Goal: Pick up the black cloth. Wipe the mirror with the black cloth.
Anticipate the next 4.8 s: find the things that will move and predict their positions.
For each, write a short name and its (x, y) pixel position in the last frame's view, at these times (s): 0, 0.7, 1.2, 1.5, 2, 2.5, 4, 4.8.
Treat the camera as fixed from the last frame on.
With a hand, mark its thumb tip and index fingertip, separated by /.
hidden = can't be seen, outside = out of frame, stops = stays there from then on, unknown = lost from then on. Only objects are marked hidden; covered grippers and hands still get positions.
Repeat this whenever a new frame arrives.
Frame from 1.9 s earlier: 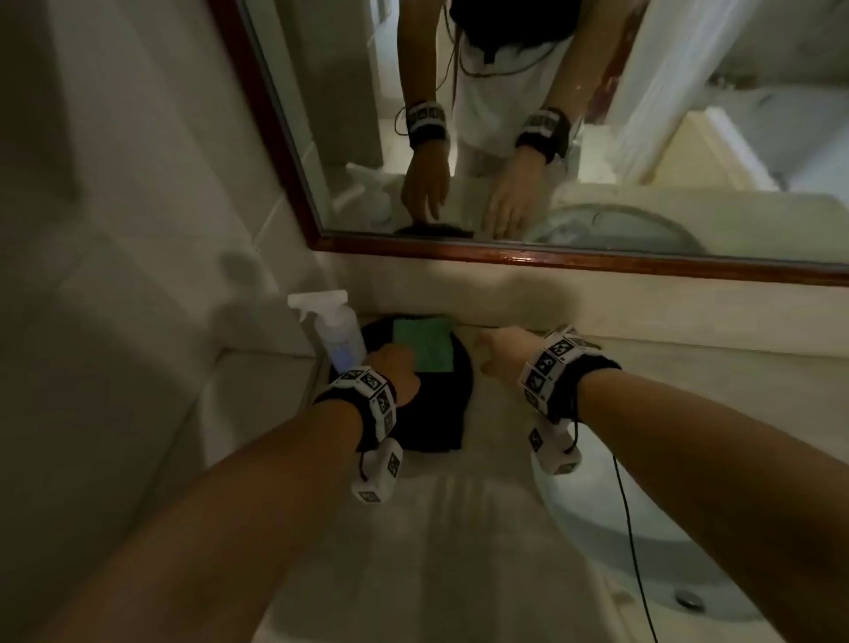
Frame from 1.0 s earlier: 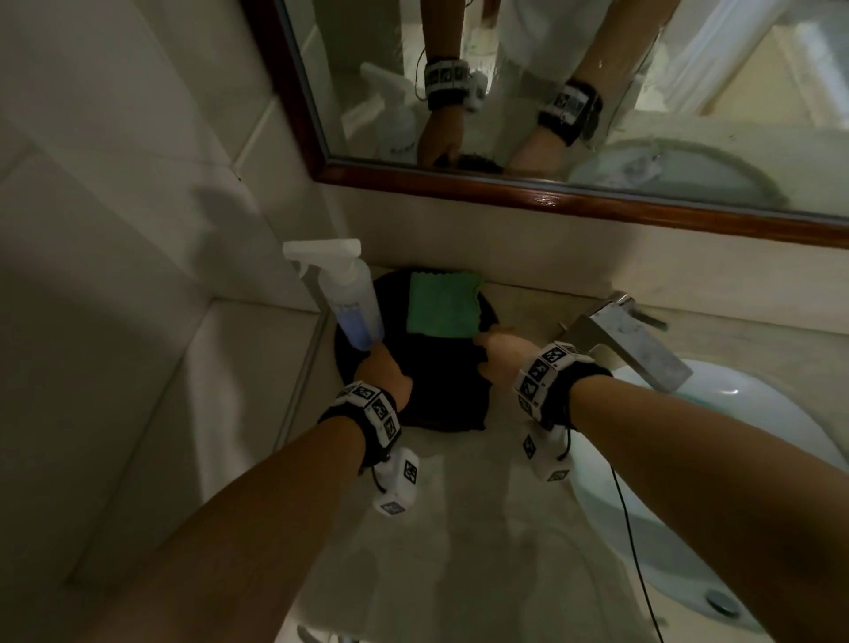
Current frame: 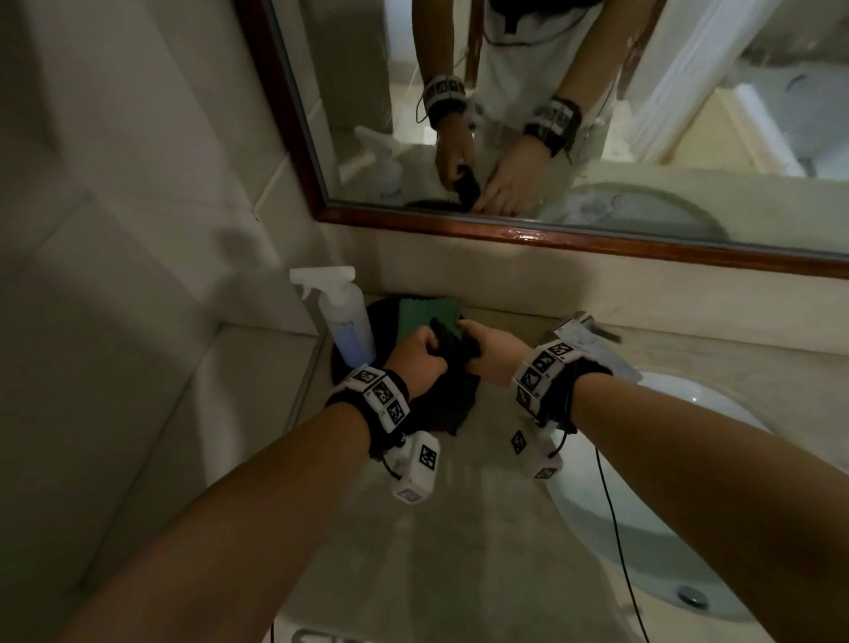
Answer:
black cloth: (448, 378) (735, 430) outside hidden hidden hidden hidden hidden
left hand: (439, 364)/(434, 353) (803, 389)/(841, 359) unknown
right hand: (465, 362)/(458, 321) (786, 384)/(756, 349) outside unknown

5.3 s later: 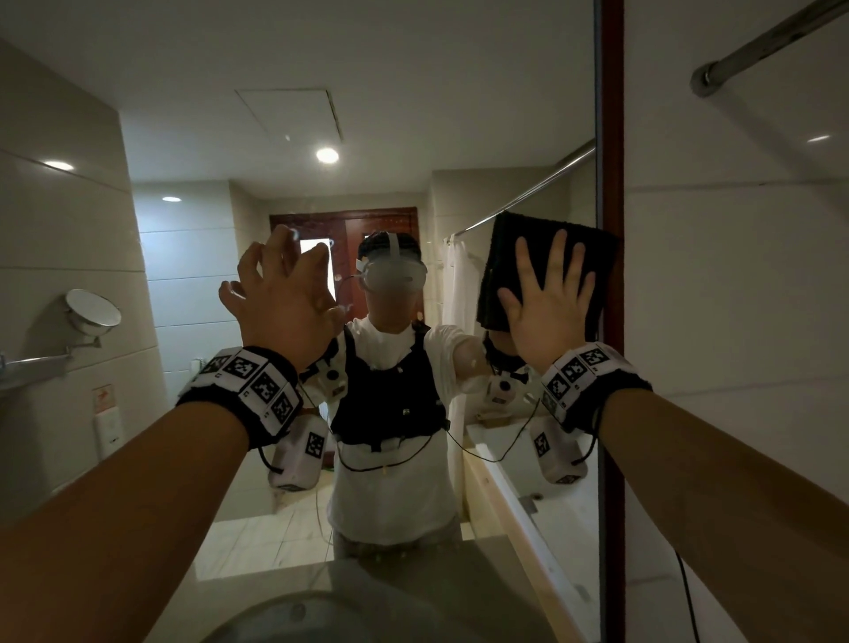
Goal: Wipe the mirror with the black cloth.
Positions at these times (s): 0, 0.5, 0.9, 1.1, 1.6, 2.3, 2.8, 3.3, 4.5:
black cloth: (548, 272) (554, 242) (537, 249) (536, 244) (541, 249) (501, 283) (515, 285) (515, 278) (524, 275)
left hand: (344, 315)/(322, 253) (340, 314)/(322, 250) (338, 318)/(322, 251) (339, 317)/(321, 252) (340, 317)/(322, 252) (340, 312)/(313, 250) (339, 312)/(314, 248) (341, 311)/(314, 249) (277, 322)/(245, 252)
right hand: (504, 288)/(525, 241) (513, 259)/(534, 213) (494, 264)/(515, 214) (493, 262)/(514, 212) (499, 266)/(518, 213) (466, 309)/(468, 259) (483, 307)/(489, 258) (479, 296)/(485, 245) (483, 291)/(503, 239)

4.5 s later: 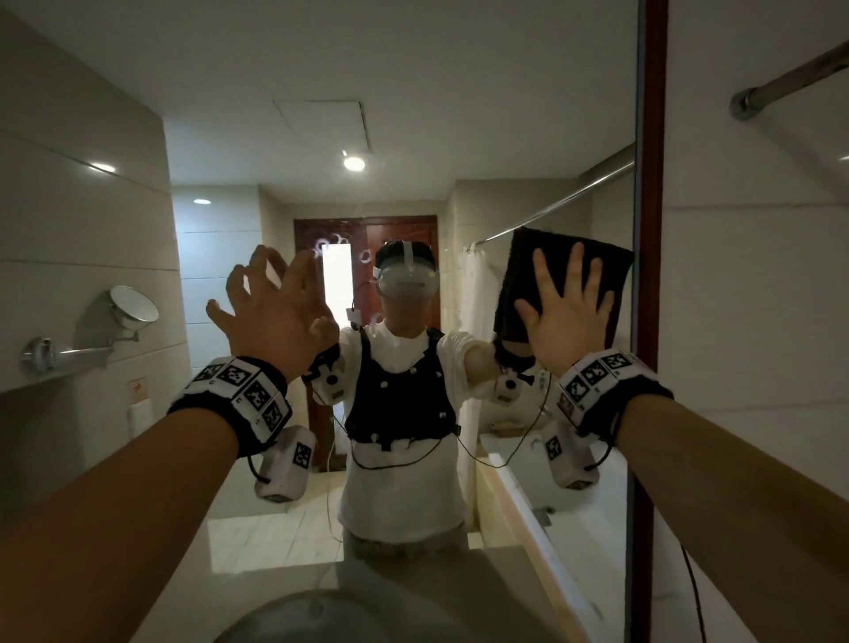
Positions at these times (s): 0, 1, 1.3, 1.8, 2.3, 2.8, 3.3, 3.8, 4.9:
black cloth: (561, 286) (505, 238) (464, 258) (469, 269) (482, 255) (459, 278) (475, 255) (452, 238) (397, 272)
right hand: (520, 300)/(541, 252) (464, 251)/(482, 202) (425, 284)/(429, 230) (433, 296)/(436, 244) (441, 275)/(452, 226) (426, 307)/(421, 257) (433, 275)/(442, 225) (408, 255)/(416, 204) (355, 303)/(360, 252)

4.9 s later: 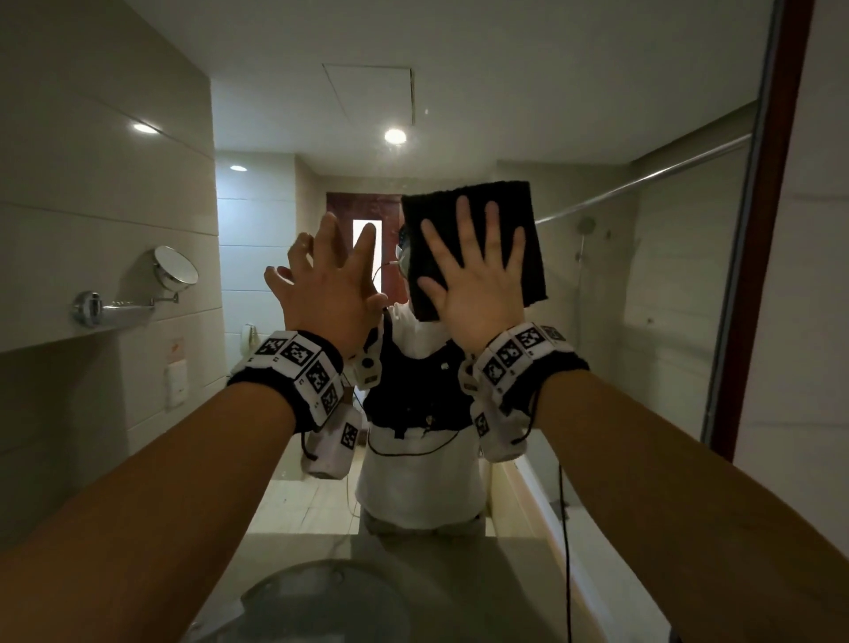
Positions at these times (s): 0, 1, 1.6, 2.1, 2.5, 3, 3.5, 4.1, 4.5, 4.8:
black cloth: (472, 248) (562, 248) (455, 246) (531, 274) (599, 279) (447, 242) (474, 163) (464, 251) (616, 281) (663, 283)
left hand: (386, 297)/(366, 227) (385, 297)/(365, 227) (382, 295)/(365, 226) (368, 309)/(352, 232) (353, 307)/(356, 229) (360, 305)/(356, 229) (360, 299)/(354, 223) (363, 303)/(353, 227) (406, 326)/(405, 256) (412, 329)/(412, 260)
right hand: (424, 278)/(434, 224) (507, 266)/(532, 214) (400, 278)/(412, 217) (476, 297)/(495, 242) (541, 290)/(574, 240) (394, 272)/(405, 215) (413, 175)/(438, 118) (415, 286)/(422, 227) (568, 300)/(583, 248) (630, 296)/(634, 245)

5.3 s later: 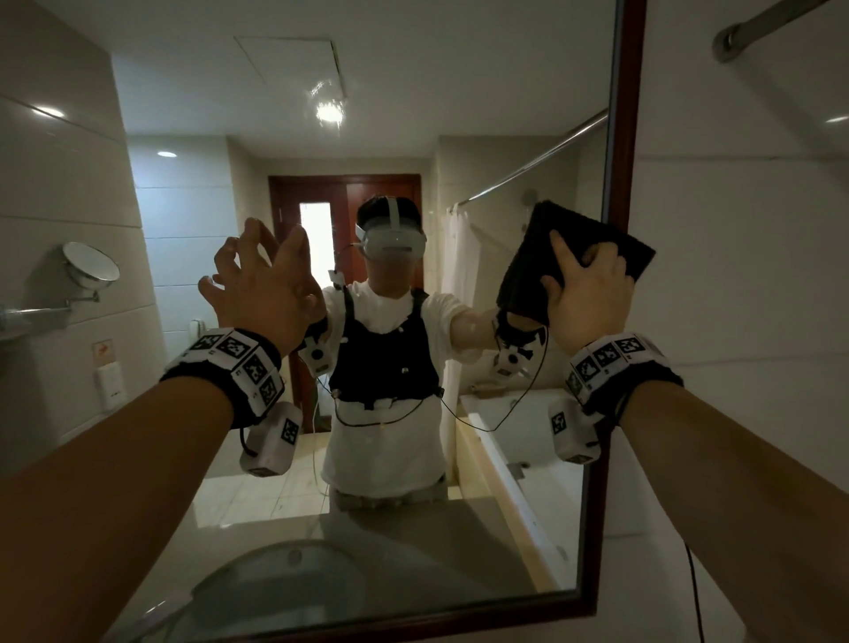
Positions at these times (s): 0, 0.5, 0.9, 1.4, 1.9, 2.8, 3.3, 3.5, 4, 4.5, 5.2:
black cloth: (570, 260) (497, 265) (537, 265) (486, 286) (526, 268) (504, 282) (507, 322) (534, 308) (552, 259) (381, 268) (508, 234)
left hand: (305, 308)/(295, 240) (306, 308)/(294, 237) (304, 309)/(293, 239) (306, 307)/(292, 238) (304, 311)/(293, 240) (305, 306)/(293, 237) (307, 305)/(294, 237) (306, 305)/(293, 237) (310, 306)/(295, 239) (307, 304)/(292, 235) (289, 318)/(285, 241)
right hand: (547, 277)/(557, 233) (473, 278)/(483, 253) (524, 270)/(530, 258) (465, 291)/(474, 281) (512, 268)/(523, 263) (486, 286)/(494, 282) (493, 330)/(499, 323) (526, 310)/(532, 303) (544, 251)/(557, 238) (362, 278)/(354, 254) (493, 230)/(506, 215)

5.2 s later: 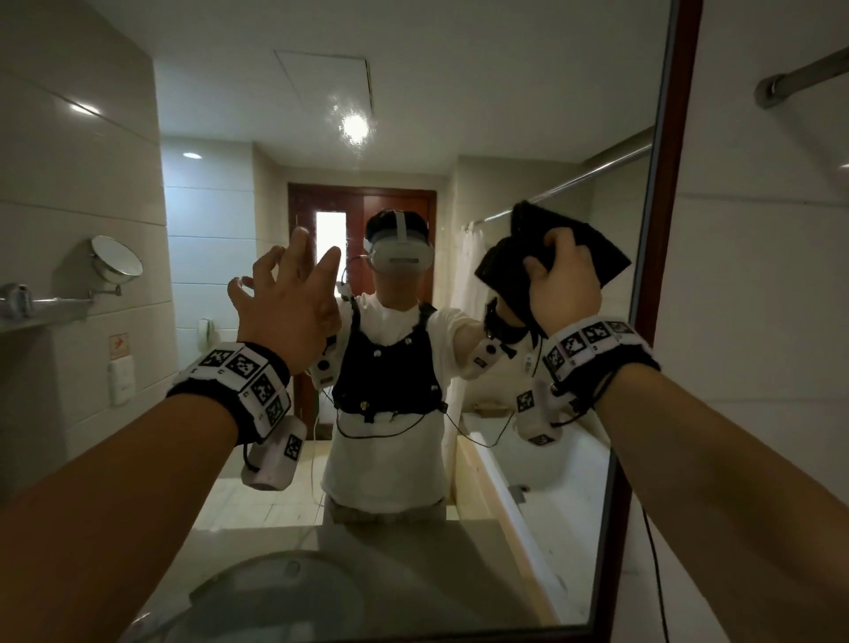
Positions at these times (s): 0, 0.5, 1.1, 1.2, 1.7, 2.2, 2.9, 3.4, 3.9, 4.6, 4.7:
black cloth: (547, 260) (428, 325) (437, 332) (439, 334) (439, 347) (453, 323) (399, 325) (419, 306) (365, 398) (375, 396) (387, 370)
left hand: (325, 328)/(330, 253) (314, 344)/(299, 270) (311, 342)/(298, 264) (309, 343)/(297, 266) (310, 344)/(299, 267) (315, 341)/(301, 267) (315, 335)/(298, 263) (314, 334)/(298, 263) (314, 337)/(298, 265) (310, 341)/(297, 264) (309, 344)/(297, 264)
right hand: (533, 255)/(545, 241) (407, 333)/(411, 314) (421, 339)/(427, 323) (424, 342)/(428, 326) (426, 357)/(430, 342) (441, 323)/(449, 312) (377, 339)/(390, 321) (396, 308)/(407, 297) (348, 419)/(354, 404) (362, 415)/(367, 401) (377, 378)/(385, 367)

